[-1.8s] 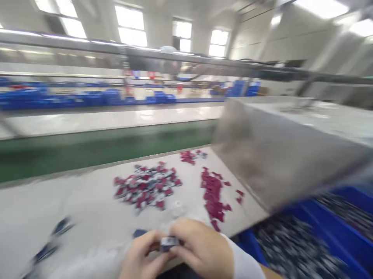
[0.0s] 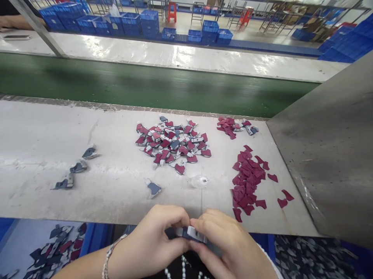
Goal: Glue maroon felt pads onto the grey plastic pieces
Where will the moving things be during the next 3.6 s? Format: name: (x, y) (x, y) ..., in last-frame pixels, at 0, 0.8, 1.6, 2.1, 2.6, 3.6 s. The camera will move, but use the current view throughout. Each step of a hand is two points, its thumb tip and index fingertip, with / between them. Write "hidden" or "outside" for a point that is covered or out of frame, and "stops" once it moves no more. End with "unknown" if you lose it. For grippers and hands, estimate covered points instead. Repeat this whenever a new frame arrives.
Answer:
translucent glue bottle: (199, 182) (199, 182) (219, 191) (237, 201) (237, 205) (230, 218)
grey plastic piece: (189, 232) (166, 144) hidden hidden hidden hidden
grey plastic piece: (153, 188) (153, 188) (164, 155) hidden hidden hidden
grey plastic piece: (90, 153) (90, 153) (90, 153) (92, 154) (117, 165) (187, 197)
left hand: (188, 238)/(181, 239) (170, 153)/(170, 140) (161, 149)/(166, 151) (98, 155)/(98, 146) unknown
right hand: (193, 236)/(191, 242) (203, 184)/(204, 172) (213, 200)/(211, 178) (228, 209)/(224, 184) (238, 225)/(217, 190) (201, 204)/(212, 196)

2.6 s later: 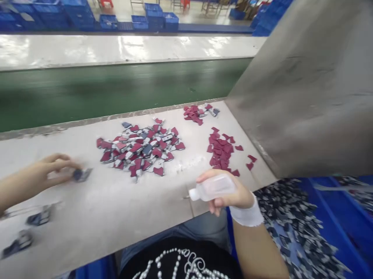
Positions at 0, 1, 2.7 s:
translucent glue bottle: (214, 188) (206, 203) hidden
grey plastic piece: (83, 196) (170, 198) (169, 201)
right hand: (214, 208)/(194, 182) (177, 206)/(186, 193) unknown

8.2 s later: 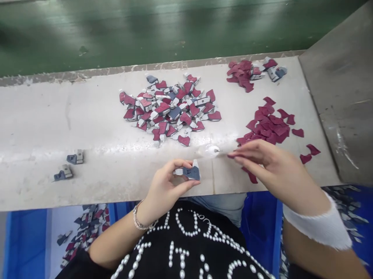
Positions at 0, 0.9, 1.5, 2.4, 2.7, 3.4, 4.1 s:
grey plastic piece: (190, 171) (194, 176) (195, 176) (197, 176) (197, 177) (193, 182) (192, 201)
maroon felt pad: hidden (199, 183) (198, 179) (196, 181) (194, 183) (192, 188) hidden
left hand: (199, 183)/(191, 169) (199, 190)/(194, 176) (198, 186)/(198, 178) (188, 189)/(192, 183) (189, 191)/(195, 187) (193, 192)/(191, 182) (196, 205)/(186, 206)
right hand: (233, 155)/(231, 151) (203, 183)/(208, 180) (205, 175)/(207, 174) (198, 184)/(195, 176) (198, 180)/(197, 182) (203, 189)/(189, 182) (200, 202)/(196, 210)

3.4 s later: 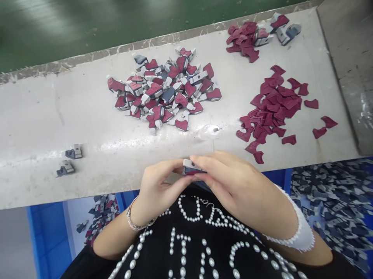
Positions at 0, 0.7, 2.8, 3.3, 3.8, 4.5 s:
translucent glue bottle: (211, 131) (211, 131) hidden hidden (251, 150) (253, 153)
grey plastic piece: (192, 166) (192, 185) hidden hidden hidden hidden
grey plastic piece: (74, 152) (74, 152) hidden (173, 134) (183, 143) (183, 143)
left hand: (194, 177)/(190, 166) (197, 189)/(186, 191) unknown
right hand: (203, 172)/(188, 166) (200, 186)/(197, 194) unknown

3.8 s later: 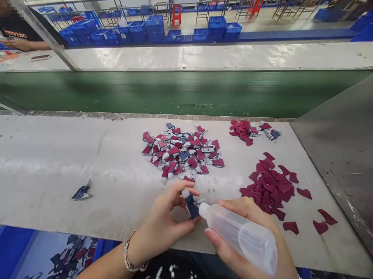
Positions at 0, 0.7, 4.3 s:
left hand: (198, 219)/(194, 185) (198, 222)/(195, 187) (196, 221)/(186, 197)
right hand: (207, 226)/(217, 211) (206, 220)/(213, 219) unknown

